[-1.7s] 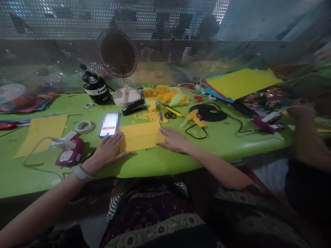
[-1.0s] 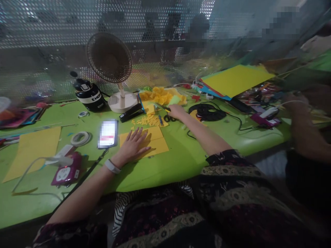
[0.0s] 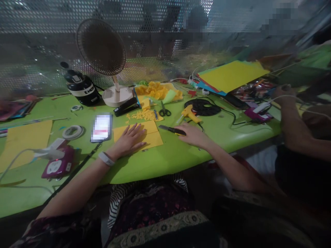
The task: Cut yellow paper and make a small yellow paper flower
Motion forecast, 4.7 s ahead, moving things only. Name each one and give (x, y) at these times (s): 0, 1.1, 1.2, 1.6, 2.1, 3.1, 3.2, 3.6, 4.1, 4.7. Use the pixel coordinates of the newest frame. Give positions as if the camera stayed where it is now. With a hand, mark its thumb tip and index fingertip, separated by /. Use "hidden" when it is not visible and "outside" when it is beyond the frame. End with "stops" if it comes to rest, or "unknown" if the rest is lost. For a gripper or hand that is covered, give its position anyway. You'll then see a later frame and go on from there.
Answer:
yellow and black utility knife: (175, 130) (175, 130) (175, 130) (174, 131) (168, 130) (167, 132) (165, 131) (164, 131) (166, 130) (163, 131)
left hand: (144, 143)/(146, 130) (145, 143)/(145, 130) (145, 143)/(145, 130) (145, 144)/(145, 131) (145, 145)/(147, 131) (146, 145)/(147, 131) (146, 145)/(146, 131) (146, 144)/(147, 131) (134, 132)/(138, 128) (129, 133)/(139, 128)
right hand: (179, 136)/(173, 128) (179, 136)/(172, 129) (179, 136)/(172, 129) (178, 136)/(170, 129) (170, 132)/(164, 128) (169, 134)/(164, 131) (167, 135)/(162, 131) (167, 134)/(162, 131) (168, 134)/(163, 130) (164, 134)/(160, 132)

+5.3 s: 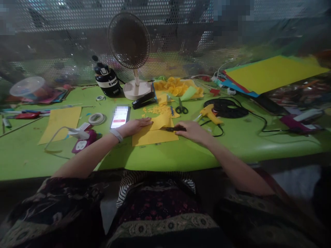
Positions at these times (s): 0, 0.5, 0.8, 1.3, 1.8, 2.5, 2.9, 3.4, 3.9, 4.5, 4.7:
yellow and black utility knife: (174, 129) (170, 129) (166, 129) (162, 129) (161, 131) (155, 131) stops
left hand: (143, 126)/(153, 122) (144, 126)/(153, 122) (145, 126)/(153, 123) (144, 126)/(153, 123) (143, 123)/(149, 121) (139, 124)/(140, 124) (139, 124)/(140, 124) (138, 125)/(140, 124) (136, 131)/(140, 124) (136, 131)/(134, 130) (136, 132)/(134, 132)
right hand: (175, 132)/(174, 129) (171, 133)/(171, 129) (168, 132)/(167, 128) (164, 133)/(164, 129) (165, 134)/(165, 130) (159, 134)/(158, 130) (156, 134)/(155, 130) (154, 134)/(153, 130) (156, 135)/(155, 131) stops

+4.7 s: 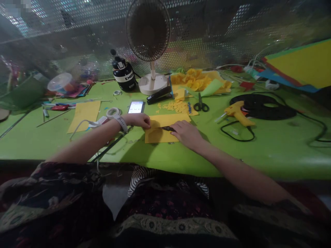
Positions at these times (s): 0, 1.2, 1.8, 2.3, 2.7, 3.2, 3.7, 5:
yellow and black utility knife: (168, 128) (167, 129) (167, 128) (165, 129) (161, 128) (162, 129) (162, 129) (167, 140)
left hand: (149, 129)/(148, 128) (145, 129)/(147, 123) (142, 129)/(146, 125) (151, 124)/(150, 124) (151, 124)/(150, 124) (151, 124)/(149, 124) (150, 124)/(149, 123) (152, 127)/(151, 125)
right hand: (171, 132)/(170, 129) (171, 132)/(170, 128) (171, 132)/(170, 128) (170, 133)/(168, 129) (166, 131)/(165, 129) (167, 133)/(165, 129) (166, 133)/(164, 130) (185, 123)/(180, 125)

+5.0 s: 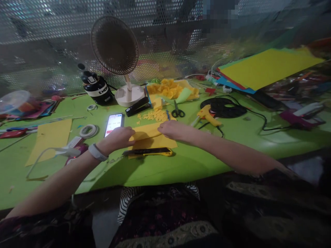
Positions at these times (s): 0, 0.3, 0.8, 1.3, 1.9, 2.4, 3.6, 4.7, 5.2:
yellow and black utility knife: (150, 152) (150, 152) (150, 152) (150, 152) (150, 152) (161, 136) (179, 127) stops
folded yellow paper sheet: (153, 142) (153, 142) (153, 142) (153, 142) (149, 136) (152, 139) (146, 140) (150, 139) (150, 139)
yellow paper strip: (146, 132) (148, 129) (148, 129) (172, 78) (171, 100) stops
left hand: (134, 140)/(133, 137) (134, 137)/(132, 138) (134, 132)/(133, 135) (136, 126)/(138, 119) (135, 129)/(137, 125) (135, 130)/(137, 123) (134, 151)/(138, 149) (154, 164)/(155, 141) (155, 164)/(155, 142)
right hand: (165, 130)/(162, 133) (164, 130)/(163, 132) (160, 133)/(161, 131) (183, 89)/(180, 89) (157, 140)/(154, 131) (172, 144)/(169, 136) (163, 147)/(160, 139) (159, 155)/(152, 138) (159, 160)/(152, 139)

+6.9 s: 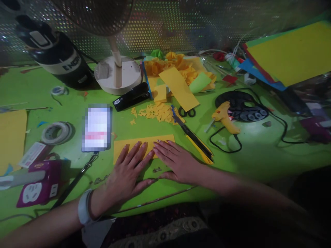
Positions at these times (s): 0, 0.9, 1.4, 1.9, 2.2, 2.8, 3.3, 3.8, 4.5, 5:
folded yellow paper sheet: (145, 148) (144, 149) (145, 149) (141, 153) (140, 147) (152, 146) (159, 144) (144, 148) (147, 150) (144, 146)
right hand: (158, 178)/(152, 150) (169, 178)/(164, 145) (175, 176)/(169, 144) (144, 156)/(153, 159) (140, 157)/(147, 158) (167, 154)/(179, 151) (167, 154)/(179, 151) (168, 153)/(180, 149) (190, 138)/(195, 131) (192, 138)/(190, 133)

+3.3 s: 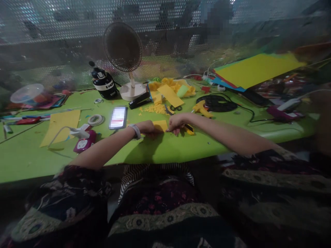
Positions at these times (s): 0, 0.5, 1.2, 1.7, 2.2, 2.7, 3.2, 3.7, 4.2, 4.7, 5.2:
yellow and black utility knife: (187, 127) (187, 127) (187, 127) (180, 121) (183, 126) (182, 129) (183, 129) (183, 128) (180, 129) (184, 128) (184, 129)
folded yellow paper sheet: (158, 126) (147, 127) (149, 127) (148, 126) stops
left hand: (164, 135)/(154, 136) (133, 139)/(122, 142) (141, 131)/(138, 125) unknown
right hand: (164, 135)/(173, 132) (164, 134)/(173, 131) (177, 118)/(181, 116) (182, 124)/(180, 122) (187, 129)/(187, 127) (188, 130)/(186, 128) (188, 131)/(186, 128) (187, 130)/(185, 128) (183, 130)/(181, 129) (188, 130)/(186, 129) (187, 130)/(185, 128)

